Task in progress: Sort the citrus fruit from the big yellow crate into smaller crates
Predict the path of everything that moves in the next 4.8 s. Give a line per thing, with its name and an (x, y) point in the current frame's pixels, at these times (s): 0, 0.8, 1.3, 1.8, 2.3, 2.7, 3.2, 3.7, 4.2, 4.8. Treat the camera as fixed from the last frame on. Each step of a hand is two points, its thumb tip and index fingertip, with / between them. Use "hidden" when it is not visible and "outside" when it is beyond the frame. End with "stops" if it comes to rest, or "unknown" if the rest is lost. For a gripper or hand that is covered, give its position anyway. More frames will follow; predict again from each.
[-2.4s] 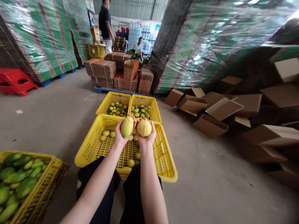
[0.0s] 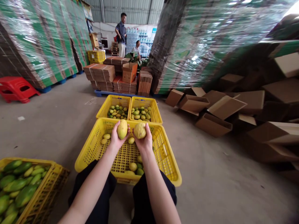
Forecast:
left hand: (121, 121)/(125, 122) (122, 122)/(125, 120) (120, 121)/(126, 120) (116, 122)/(121, 121) (116, 122)/(121, 119) (116, 123)/(121, 121) (114, 121)/(122, 121) (119, 122)/(127, 123) (117, 122)/(124, 122) (132, 130)/(125, 121)
right hand: (144, 123)/(143, 124) (146, 123)/(138, 124) (143, 124)/(138, 125) (143, 124)/(140, 126) (144, 125)/(142, 127) (144, 126)/(139, 126) (140, 128)/(138, 128) (143, 125)/(138, 127) (145, 123)/(139, 124) (138, 132)/(146, 124)

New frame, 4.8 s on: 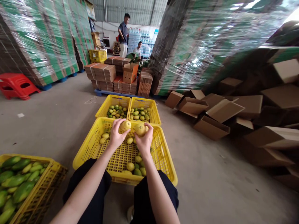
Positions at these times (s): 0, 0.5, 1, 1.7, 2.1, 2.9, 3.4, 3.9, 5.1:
oval yellow-green lemon: (125, 126) (125, 130) (121, 130) (121, 128) (122, 130) (121, 128) (123, 130) (122, 130) (122, 107)
round yellow lemon: (141, 129) (139, 132) (141, 133) (143, 132) (144, 130) (140, 132) (140, 132) (138, 136) (146, 149)
left hand: (130, 130)/(124, 121) (125, 123)/(126, 125) (119, 125)/(127, 124) (117, 123)/(123, 118) (118, 122)/(122, 118) (118, 122)/(121, 117) (120, 123)/(123, 117) (120, 124)/(121, 118) (123, 116)/(121, 116)
right hand: (136, 132)/(144, 125) (141, 125)/(138, 129) (144, 126)/(139, 128) (146, 126)/(141, 125) (149, 124)/(144, 124) (145, 125)/(144, 126) (145, 126)/(139, 124) (143, 128)/(140, 126) (150, 143)/(149, 144)

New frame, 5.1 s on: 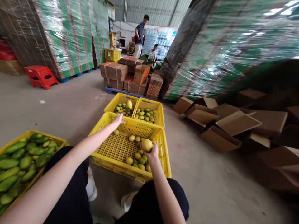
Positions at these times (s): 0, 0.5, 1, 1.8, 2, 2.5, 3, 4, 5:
round yellow lemon: (147, 146) (134, 150) hidden hidden hidden hidden hidden hidden hidden
small yellow lemon: (111, 130) (111, 130) (111, 130) (111, 130) (111, 130) (111, 130) (111, 135) (122, 133) (128, 122)
large greenish-yellow lemon: hidden hidden hidden hidden hidden hidden (137, 151) (132, 146) (138, 127)
left hand: (129, 113)/(128, 112) (113, 153)/(113, 154) (112, 152)/(112, 155) (110, 133)/(110, 130) (112, 133)/(111, 128) (116, 134)/(112, 132) (118, 136)/(118, 138) (125, 131)/(124, 135) (131, 127)/(130, 117)
right hand: (151, 141)/(150, 141) (136, 138)/(134, 140) (143, 133)/(145, 133) (125, 155)/(128, 151) (131, 158)/(134, 155) (130, 152)/(132, 151) (138, 146)/(137, 147) (134, 142)/(132, 141) (133, 130)/(135, 123)

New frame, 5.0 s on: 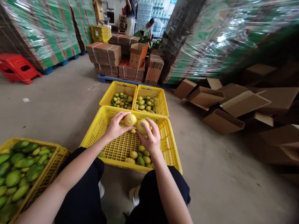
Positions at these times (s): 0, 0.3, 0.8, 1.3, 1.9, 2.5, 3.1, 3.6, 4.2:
small yellow lemon: (130, 119) (131, 121) (131, 124) (138, 118) (131, 117) (137, 113) (136, 113) (133, 121) (128, 119)
large greenish-yellow lemon: (143, 126) (143, 126) (144, 126) (150, 124) (141, 124) (150, 120) (151, 118) (145, 124) (145, 126)
left hand: (134, 127)/(131, 114) (135, 129)/(133, 115) (135, 131)/(135, 117) (137, 107)/(142, 114) (130, 107)/(134, 116) (140, 120)/(137, 108) (136, 114)/(134, 109) (134, 113)/(136, 115) (127, 113)/(134, 111)
right hand: (137, 130)/(140, 123) (140, 130)/(137, 124) (142, 128)/(140, 121) (153, 115)/(148, 117) (144, 116)/(140, 118) (145, 120)/(158, 114) (146, 120)/(156, 113) (151, 116)/(143, 120) (150, 119)/(143, 119)

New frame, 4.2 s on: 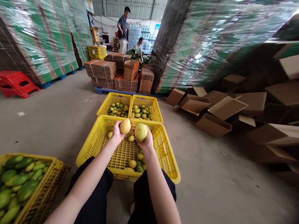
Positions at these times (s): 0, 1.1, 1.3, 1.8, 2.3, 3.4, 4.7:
small yellow lemon: (125, 126) (118, 128) (119, 127) (122, 128) (123, 130) (122, 130) (121, 130)
left hand: (123, 120)/(129, 118) (117, 121)/(121, 121) (117, 123)/(123, 120) (121, 121)/(124, 122) (122, 125)/(128, 123) (121, 123)/(123, 123) (120, 123)/(121, 122)
right hand: (145, 125)/(139, 125) (143, 125)/(139, 126) (143, 128)/(140, 126) (140, 125)/(139, 126) (139, 128)/(136, 128) (141, 128)/(138, 128) (141, 126)/(140, 127)

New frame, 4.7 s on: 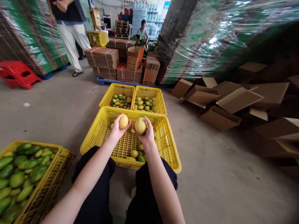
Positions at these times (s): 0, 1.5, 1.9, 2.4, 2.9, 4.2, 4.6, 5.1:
small yellow lemon: (123, 121) (124, 114) (131, 117) (130, 117) (128, 123) (93, 166) (108, 148) (122, 132)
large greenish-yellow lemon: (141, 126) (146, 117) (140, 118) (141, 118) (140, 123) (157, 164) (146, 151) (139, 138)
left hand: (122, 114)/(123, 113) (125, 113)/(119, 108) (132, 120)/(132, 114) (132, 119)/(133, 114) (127, 115)/(131, 120) (96, 157)/(102, 163) (109, 141)/(113, 143) (122, 127)/(126, 130)
right hand: (144, 117)/(143, 119) (141, 119)/(151, 111) (141, 122)/(140, 112) (140, 122)/(142, 115) (142, 117)/(138, 120) (156, 155)/(156, 153) (142, 145)/(144, 143) (140, 131)/(139, 133)

